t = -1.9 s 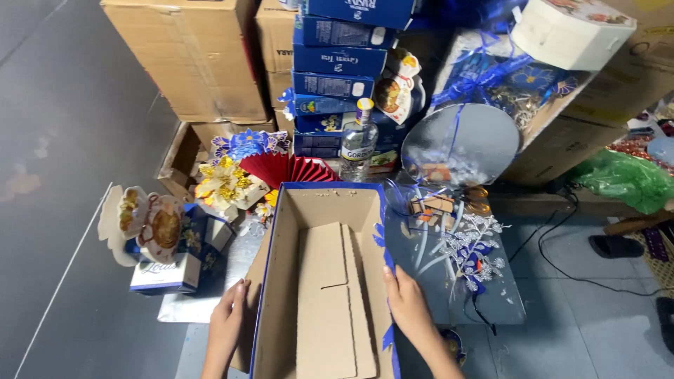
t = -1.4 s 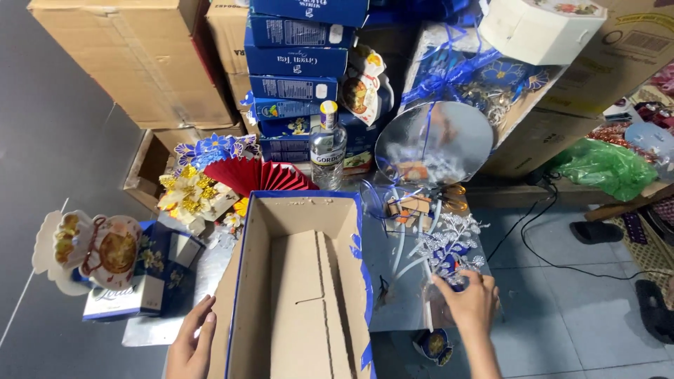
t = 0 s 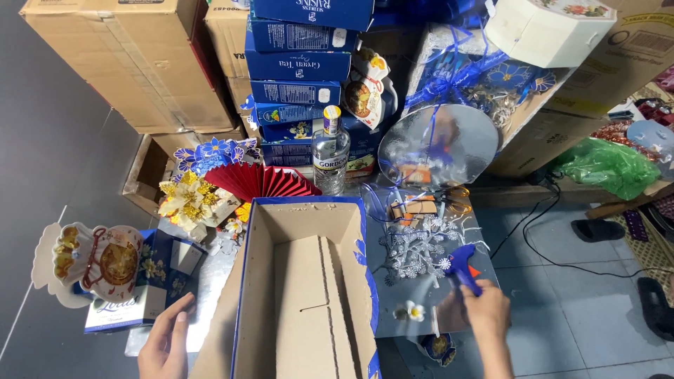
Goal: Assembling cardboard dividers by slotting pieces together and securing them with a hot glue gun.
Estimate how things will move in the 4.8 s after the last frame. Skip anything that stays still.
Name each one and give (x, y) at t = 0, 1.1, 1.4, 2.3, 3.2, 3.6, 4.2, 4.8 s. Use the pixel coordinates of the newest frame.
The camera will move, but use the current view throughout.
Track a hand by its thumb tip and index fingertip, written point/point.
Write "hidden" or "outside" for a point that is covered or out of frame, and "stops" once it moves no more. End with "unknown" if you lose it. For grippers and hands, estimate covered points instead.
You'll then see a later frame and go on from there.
blue hot glue gun: (461, 263) (536, 241) (525, 241) (488, 272) (481, 269) (484, 265) (483, 274) (483, 274)
slotted cardboard divider: (303, 311) (303, 311) (303, 311) (303, 311) (303, 311) (305, 305) (313, 321) (279, 280)
left hand: (182, 313)/(194, 299) (182, 319)/(193, 304) (182, 319)/(193, 305) (184, 316)/(195, 304) (212, 321)/(211, 296) (314, 333)/(285, 296) (316, 305)/(298, 310) (265, 292)/(265, 304)
right hand: (465, 287)/(472, 284) (540, 274)/(528, 268) (527, 273)/(517, 277) (490, 298)/(501, 279) (477, 293)/(493, 275) (467, 269)/(455, 261) (362, 344)/(371, 315) (374, 336)/(375, 329)

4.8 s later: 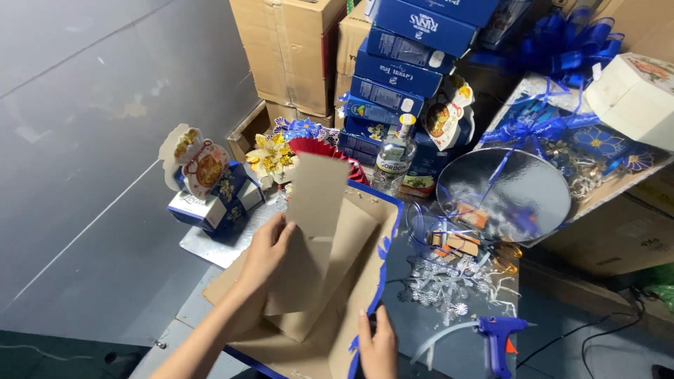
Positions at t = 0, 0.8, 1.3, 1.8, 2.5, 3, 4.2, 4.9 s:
slotted cardboard divider: (307, 236) (267, 221) (327, 242) (359, 260) (342, 259) (361, 264) (383, 273) (384, 274)
left hand: (293, 223)/(289, 232) (242, 202)/(259, 201) (300, 221)/(317, 225) (333, 244)/(338, 244) (318, 238)/(324, 235) (330, 254)/(336, 242) (352, 248)/(367, 250) (352, 251)/(366, 250)
right hand: (362, 313)/(366, 311) (353, 244)/(348, 279) (392, 301)/(387, 286) (409, 288)/(409, 315) (398, 283)/(396, 308) (393, 273)/(395, 300) (450, 305)/(435, 312) (485, 289)/(456, 312)

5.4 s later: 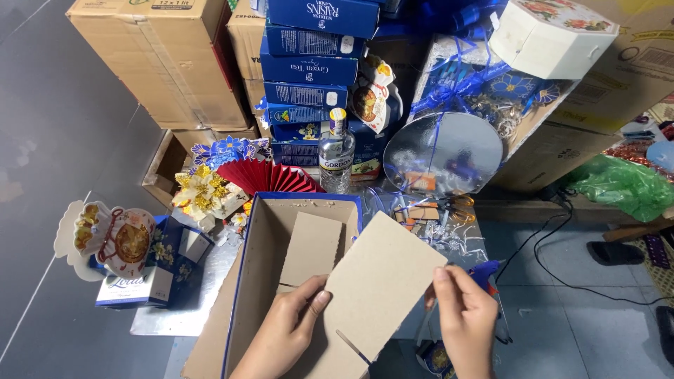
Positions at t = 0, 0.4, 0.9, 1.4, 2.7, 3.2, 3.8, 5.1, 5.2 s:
slotted cardboard divider: (363, 303) (360, 313) (312, 293) (324, 265) (342, 283) (307, 275) (275, 270) (300, 199) (309, 199)
left hand: (330, 295)/(342, 284) (324, 300)/(340, 299) (286, 271)/(303, 260) (295, 249)/(310, 235) (306, 274)/(321, 261) (270, 267)/(287, 261) (238, 262)/(250, 245) (300, 276)/(307, 276) (308, 277)/(311, 285)
right hand: (441, 272)/(428, 299) (441, 292)/(447, 329) (659, 331)/(635, 327) (545, 316)/(547, 307) (391, 303)/(394, 336) (365, 301)/(362, 310) (466, 299)/(443, 336) (474, 272)/(447, 284) (430, 281)/(413, 278)

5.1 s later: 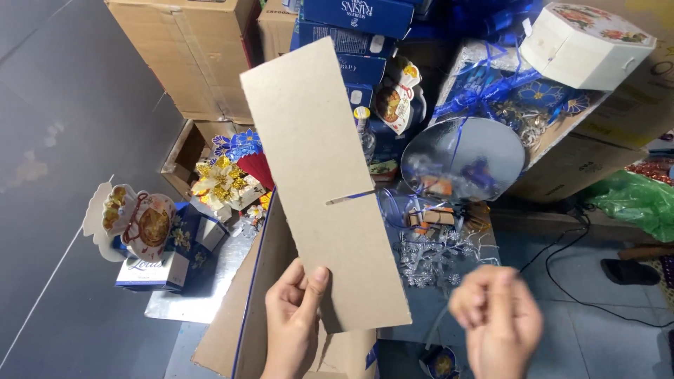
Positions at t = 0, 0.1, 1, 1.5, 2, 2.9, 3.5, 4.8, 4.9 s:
slotted cardboard divider: (326, 193) (335, 193) (289, 195) (324, 203) (284, 204) (402, 268) (336, 251) (241, 263) (249, 263)
left hand: (323, 269)/(329, 269) (331, 270)/(332, 279) (305, 271)/(308, 263) (320, 269)/(323, 277) (308, 274)/(313, 255) (351, 308)/(368, 298) (317, 289)/(331, 276) (228, 274)/(238, 259) (244, 280)/(252, 257)
right hand: (499, 276)/(469, 287) (451, 283)/(433, 279) (532, 297)/(515, 319) (429, 290)/(417, 319) (523, 285)/(525, 314) (452, 293)/(440, 285) (594, 297)/(560, 326) (486, 305)/(508, 292) (485, 303)/(506, 291)

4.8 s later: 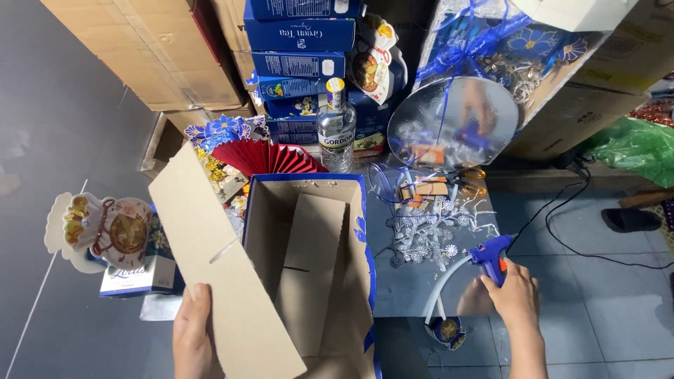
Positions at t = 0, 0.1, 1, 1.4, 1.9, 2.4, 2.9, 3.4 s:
blue hot glue gun: (491, 256) (490, 256) (524, 264) (507, 259) (461, 243) (538, 238) (470, 259) (654, 286)
slotted cardboard divider: (221, 263) (230, 263) (362, 262) (433, 253) (423, 254) (407, 264) stops
slotted cardboard divider: (310, 272) (310, 272) (310, 272) (310, 272) (305, 277) (301, 264) (373, 287) (309, 281)
left hand: (197, 284)/(211, 263) (216, 288)/(228, 259) (318, 280)/(318, 264) (347, 279)/(354, 263) (306, 260)/(279, 240) (280, 232)/(289, 233) (344, 279)/(324, 304) (283, 276)/(294, 249)
right hand: (484, 275)/(507, 258) (483, 272)/(505, 258) (489, 275)/(491, 268) (454, 267)/(479, 267) (432, 251)/(447, 249) (499, 229)/(492, 229) (429, 248)/(434, 243) (605, 238)/(582, 257)

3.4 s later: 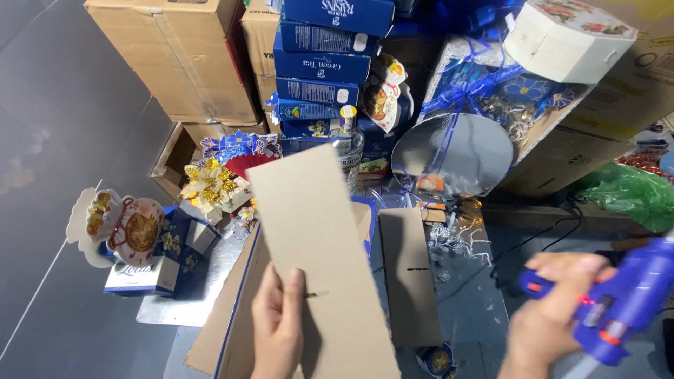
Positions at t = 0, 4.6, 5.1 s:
blue hot glue gun: (623, 298) (594, 306) (462, 316)
slotted cardboard divider: (321, 274) (322, 263) (349, 261)
left hand: (294, 273)/(305, 251) (278, 243)/(293, 230) (311, 239)/(325, 255)
right hand: (583, 257)/(564, 275) (552, 278)/(580, 294) (430, 313)/(432, 307)

